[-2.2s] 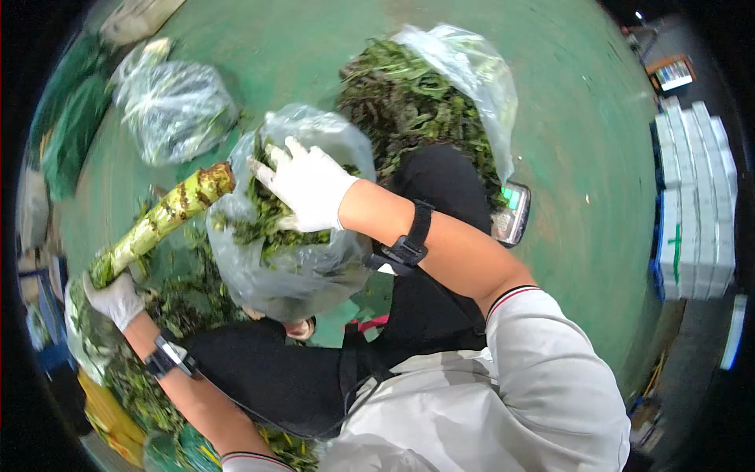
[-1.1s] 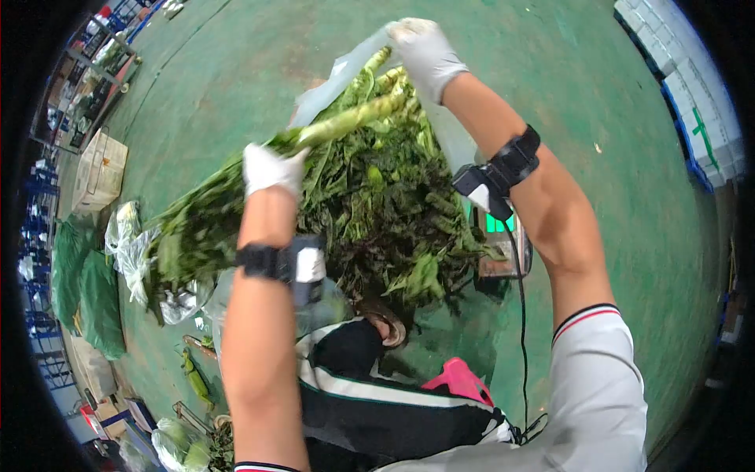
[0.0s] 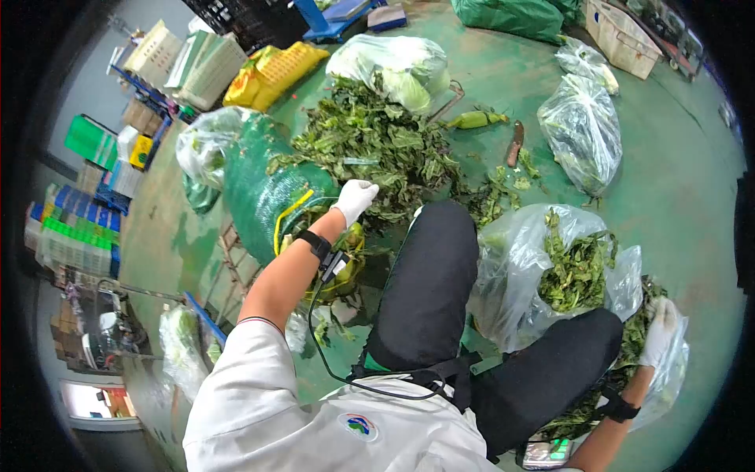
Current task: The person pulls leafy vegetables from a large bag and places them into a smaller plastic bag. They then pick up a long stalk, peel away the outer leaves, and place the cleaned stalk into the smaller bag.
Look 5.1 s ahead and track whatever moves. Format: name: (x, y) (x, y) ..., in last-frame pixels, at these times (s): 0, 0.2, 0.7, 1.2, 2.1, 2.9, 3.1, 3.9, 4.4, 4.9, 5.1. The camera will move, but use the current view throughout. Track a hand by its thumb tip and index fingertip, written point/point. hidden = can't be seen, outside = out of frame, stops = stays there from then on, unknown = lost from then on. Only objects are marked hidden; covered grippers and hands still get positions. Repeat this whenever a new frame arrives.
leafy celtuce stalk: hidden hidden (412, 161) (404, 153) (384, 31) (644, 186) (668, 228) (664, 289) (660, 268) (644, 257) (641, 240)
clear plastic bag of loose leaves: (554, 274) (554, 274) (554, 274) (554, 274) (554, 274) (544, 280) (554, 284) (565, 292) stops
left hand: (379, 187)/(376, 192) (394, 173)/(384, 180) (441, 150)/(426, 158) (408, 137)/(395, 141) outside outside (644, 37)/(633, 37) (733, 214)/(727, 211) (625, 226)/(640, 185) (632, 289)/(650, 235) (637, 267)/(645, 229)
right hand: (661, 303)/(655, 302) (621, 263)/(609, 268) (582, 271)/(575, 280) (587, 290)/(587, 284) (591, 302)/(598, 305) (644, 297)/(656, 291) (657, 294)/(655, 293) (616, 318)/(638, 293) (656, 271)/(652, 248) (674, 228)/(670, 222) (683, 239)/(674, 227)

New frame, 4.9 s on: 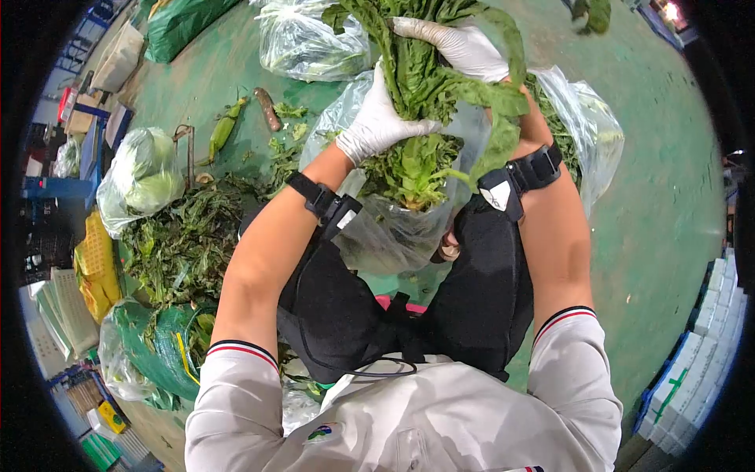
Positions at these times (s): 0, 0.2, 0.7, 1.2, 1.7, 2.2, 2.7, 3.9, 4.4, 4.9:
leafy celtuce stalk: (413, 88) (395, 75) (343, 55) (329, 56) (308, 66) (312, 60) (309, 58) (309, 57) (312, 65) (349, 83)
left hand: (437, 128)/(403, 59) (417, 104)/(393, 60) (363, 54)/(351, 46) (326, 40)/(320, 33) (293, 45)/(285, 44) (249, 51)/(277, 41) (241, 53)/(284, 44) (271, 43)/(301, 37) (269, 44)/(302, 43) (318, 62)/(320, 81)
right hand: (397, 28)/(398, 26) (439, 21)/(420, 23) (385, 109)/(406, 97) (411, 87)/(419, 87) (410, 123)/(405, 72) (377, 122)/(371, 65) (360, 114)/(371, 74) (371, 114)/(369, 106) (360, 129)/(379, 75) (418, 104)/(416, 95)

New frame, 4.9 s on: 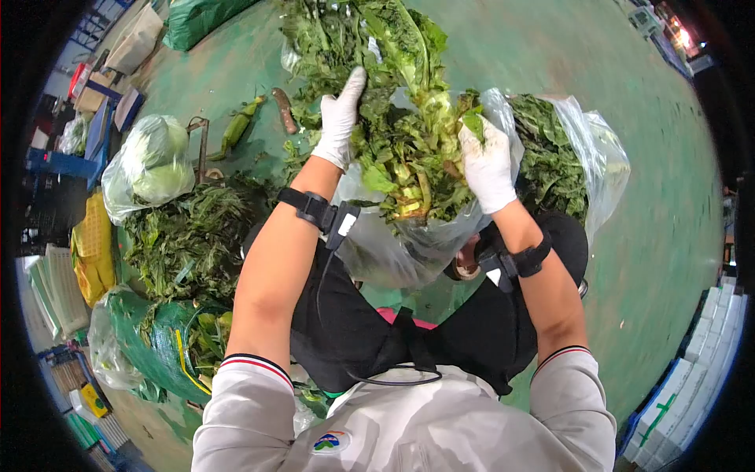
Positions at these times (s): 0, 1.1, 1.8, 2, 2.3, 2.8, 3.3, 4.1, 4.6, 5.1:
leafy celtuce stalk: (389, 100) (404, 150) (415, 164) stops
clear plastic bag of loose leaves: (415, 206) (415, 206) (418, 212) (418, 212) (417, 209) (420, 210) (420, 209) (421, 211) (424, 214) (441, 215)
left hand: (357, 73)/(353, 91) (424, 193)/(389, 165) (387, 234)/(379, 204) (344, 216)/(340, 207) (329, 181)/(319, 184) (339, 227)/(331, 219) (385, 270)/(397, 242) (404, 274)/(399, 266) (373, 275)/(372, 261) (403, 284)/(403, 266)
right hand: (457, 130)/(454, 121) (432, 218)/(443, 214) (443, 245)/(450, 246) (446, 246)/(449, 247) (448, 246)/(449, 246) (447, 248)/(447, 246) (447, 249)/(446, 245) stops

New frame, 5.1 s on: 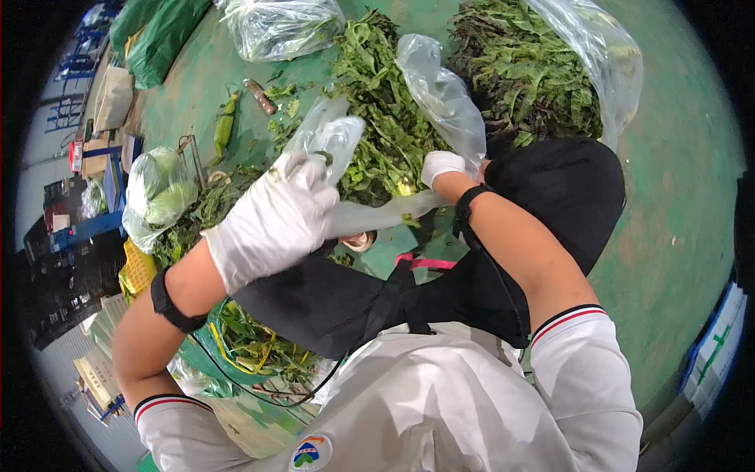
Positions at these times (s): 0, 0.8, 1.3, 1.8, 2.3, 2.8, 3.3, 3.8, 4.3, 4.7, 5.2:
leafy celtuce stalk: (377, 100) (376, 83) (365, 91) (351, 83) (330, 100) (202, 209) (250, 192) (250, 192) (277, 171) (281, 163) (234, 183)
clear plastic bag of loose leaves: (387, 144) (387, 148) (379, 160) (382, 159) (370, 163) (294, 217) (348, 186) (358, 179) (335, 181) (364, 161) (352, 165)
left hand: (322, 234)/(312, 215) (422, 116)/(368, 108) (418, 126)/(370, 118) (415, 129)/(374, 119) (343, 178)/(333, 143) (182, 286)/(189, 271) (271, 221)/(269, 217) (280, 211)/(277, 204) (331, 168)/(311, 189) (325, 173)/(306, 193) (247, 164)/(222, 169)
right hand: (432, 175)/(431, 170) (444, 132)/(449, 131) (394, 77)/(397, 87) (374, 109)/(396, 105) (428, 28)/(412, 28) outside (406, 52)/(419, 47) (369, 185)/(366, 174) (325, 136)/(341, 81) (358, 117)/(369, 105) (384, 231)/(399, 206)

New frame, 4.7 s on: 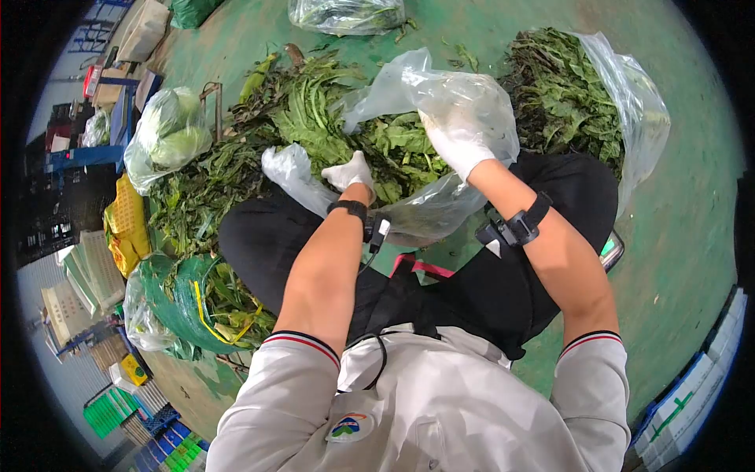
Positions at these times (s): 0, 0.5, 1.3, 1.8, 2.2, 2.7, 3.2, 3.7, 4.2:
leafy celtuce stalk: (324, 132) (285, 136) (292, 128) (293, 131) (285, 141) (281, 140) (267, 133) (278, 108) (276, 105)
clear plastic bag of loose leaves: (413, 153) (397, 154) (398, 155) (398, 155) (400, 160) (403, 151) stops
left hand: (359, 155)/(333, 170) (295, 122)/(261, 121) (307, 108)/(307, 111) (285, 115)/(286, 126) (275, 126)/(271, 129) (298, 128)/(288, 123) (249, 129)/(251, 121) (291, 108)/(320, 94) (309, 98)/(315, 88)
right hand: (423, 110)/(432, 101) (417, 227)/(433, 206) (389, 152)/(391, 117) (421, 119)/(422, 104) (466, 101)/(473, 90) (356, 145)/(369, 132) (382, 135)/(400, 97) (352, 127)/(368, 126) (370, 119)/(372, 107)

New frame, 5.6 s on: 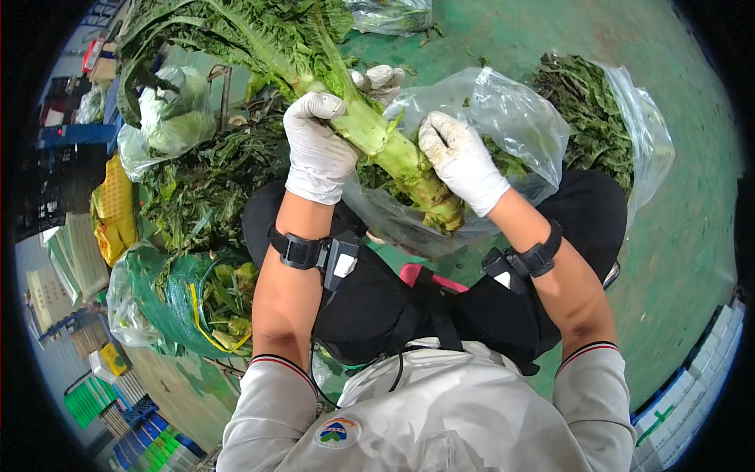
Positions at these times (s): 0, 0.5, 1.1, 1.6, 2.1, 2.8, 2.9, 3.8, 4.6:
leafy celtuce stalk: (336, 100) (333, 107) (323, 98) (338, 102) (345, 105) (347, 108) (346, 106) (308, 99) (323, 98)
left hand: (325, 108)/(363, 77) (320, 102)/(351, 78) (327, 81)/(339, 76) (347, 82)/(352, 84) (352, 86)/(355, 90) (352, 91)/(353, 92) (349, 88)/(349, 89) (280, 80)/(288, 77) (295, 78)/(305, 76)
right hand: (422, 134)/(424, 134) (413, 164)/(410, 152) (423, 168)/(420, 136) (409, 162)/(420, 151) (412, 169)/(426, 149) (418, 171)/(422, 161) (421, 168)/(424, 157) (466, 149)/(433, 115) (426, 152)/(416, 126)

